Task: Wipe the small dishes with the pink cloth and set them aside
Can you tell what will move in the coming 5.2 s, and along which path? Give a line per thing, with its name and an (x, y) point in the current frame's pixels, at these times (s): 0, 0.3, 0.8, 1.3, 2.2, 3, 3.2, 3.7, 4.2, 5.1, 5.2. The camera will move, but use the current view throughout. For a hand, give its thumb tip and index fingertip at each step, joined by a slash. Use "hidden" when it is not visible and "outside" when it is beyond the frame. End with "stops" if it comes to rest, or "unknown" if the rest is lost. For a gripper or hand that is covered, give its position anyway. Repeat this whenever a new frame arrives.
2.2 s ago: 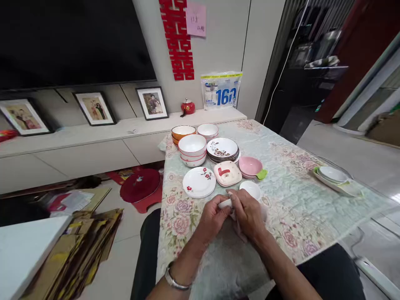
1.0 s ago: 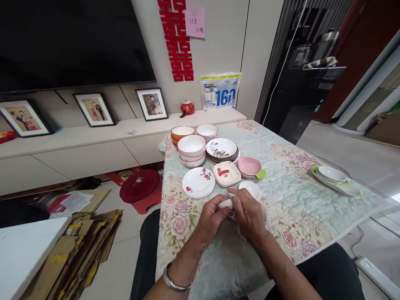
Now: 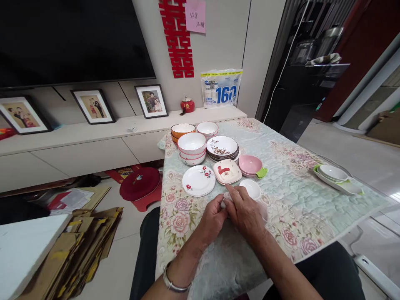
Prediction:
pink cloth: (230, 201) (234, 217) (237, 221) (235, 222) (240, 221) (238, 220) (233, 218) (232, 214) (234, 221) (237, 228) (237, 228)
right hand: (227, 198)/(225, 185) (230, 195)/(226, 185) (239, 190)/(230, 185) (231, 198)/(225, 187) (240, 193)/(229, 188) (235, 191)/(234, 200) (229, 199)/(228, 205) (234, 198)/(226, 185) (231, 200)/(227, 199) (229, 201)/(225, 205) (227, 203)/(224, 206)

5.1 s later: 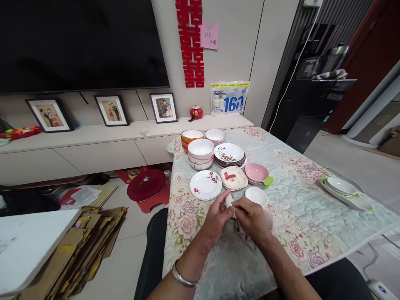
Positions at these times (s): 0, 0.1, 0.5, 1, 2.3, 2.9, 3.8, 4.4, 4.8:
small white dish: (229, 204) (230, 206) (221, 208) (219, 208) (222, 208) (220, 208) (217, 211) stops
pink cloth: (242, 233) (243, 233) (233, 230) (231, 229) (231, 235) (229, 239) (228, 237) stops
left hand: (236, 209)/(233, 191) (235, 208)/(233, 192) (224, 212)/(222, 195) (223, 211)/(222, 195) (221, 212)/(223, 197) (218, 207)/(218, 193) (210, 200)/(221, 199) (212, 199)/(224, 204) (212, 201)/(223, 202)
right hand: (235, 206)/(231, 210) (233, 208)/(230, 211) (225, 205)/(224, 211) (222, 208)/(218, 210) (224, 214)/(219, 218) (224, 221)/(218, 222) stops

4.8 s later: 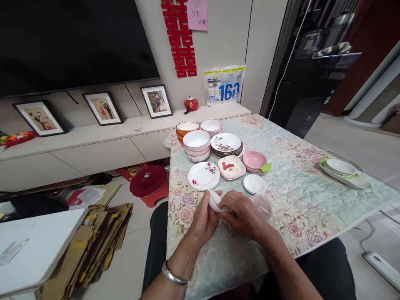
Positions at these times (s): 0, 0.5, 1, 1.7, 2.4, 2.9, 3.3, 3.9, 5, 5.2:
pink cloth: (226, 223) (227, 223) (227, 223) (237, 217) (228, 217) (227, 219) (232, 215) (232, 212) (235, 215) (237, 216)
right hand: (221, 213)/(220, 211) (222, 210)/(221, 210) (222, 208)/(222, 209) (229, 197)/(229, 197) (225, 201)/(217, 202) (223, 201)/(216, 202) (230, 195)/(226, 194) (230, 192)/(229, 189) stops

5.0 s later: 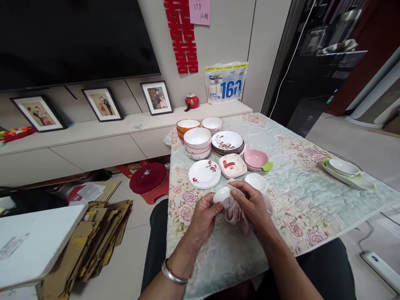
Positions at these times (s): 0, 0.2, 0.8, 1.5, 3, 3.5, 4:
pink cloth: (236, 213) (238, 214) (232, 213) (232, 211) (228, 215) stops
left hand: (226, 204)/(224, 200) (227, 205)/(225, 201) (229, 207)/(228, 204) (225, 201)/(227, 196) (220, 197)/(220, 198) stops
right hand: (231, 190)/(229, 186) (233, 191)/(230, 187) (231, 192)/(223, 187) (232, 192)/(227, 189) (227, 197)/(223, 198) (227, 198)/(223, 201) (229, 195)/(225, 198)

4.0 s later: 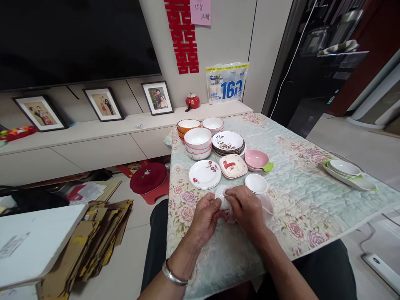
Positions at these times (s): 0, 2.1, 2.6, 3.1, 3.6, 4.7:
small white dish: (223, 198) (221, 197) (221, 200) (222, 201) (220, 196) (214, 199)
pink cloth: (230, 213) (226, 223) (226, 220) (227, 222) (225, 225) (223, 222)
left hand: (222, 199)/(222, 200) (215, 193)/(221, 186) (217, 193)/(222, 186) (218, 193)/(225, 189) (215, 192)/(218, 185) (211, 189)/(216, 185)
right hand: (230, 196)/(226, 198) (224, 203)/(221, 209) (227, 196)/(227, 204) (228, 193)/(226, 199) (222, 208)/(215, 210) (221, 209)/(219, 213)

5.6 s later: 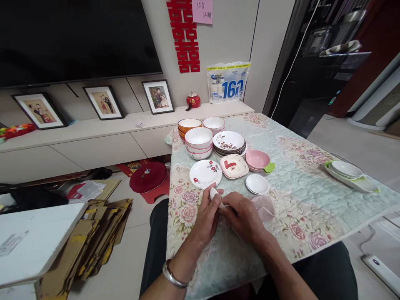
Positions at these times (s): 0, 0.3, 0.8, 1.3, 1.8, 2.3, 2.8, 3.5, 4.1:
small white dish: (216, 198) (218, 199) (218, 199) (219, 199) (219, 197) (218, 198) (219, 198) (219, 201) (224, 196)
pink cloth: (226, 222) (226, 223) (226, 224) (227, 224) (228, 221) (228, 221) (227, 222) (229, 225) (235, 220)
left hand: (218, 194)/(216, 185) (213, 190)/(220, 188) (212, 189)/(221, 191) (215, 191)/(221, 191) (219, 194)/(222, 190) (222, 195)/(222, 188) (218, 194)/(222, 190) (215, 192)/(225, 192) (218, 193)/(223, 193)
right hand: (224, 206)/(222, 211) (225, 207)/(222, 210) (224, 209)/(220, 211) (224, 208)/(220, 207) (223, 207)/(219, 205) (224, 208)/(220, 205) (223, 207)/(220, 207) (225, 205)/(219, 208) (229, 204)/(227, 204)

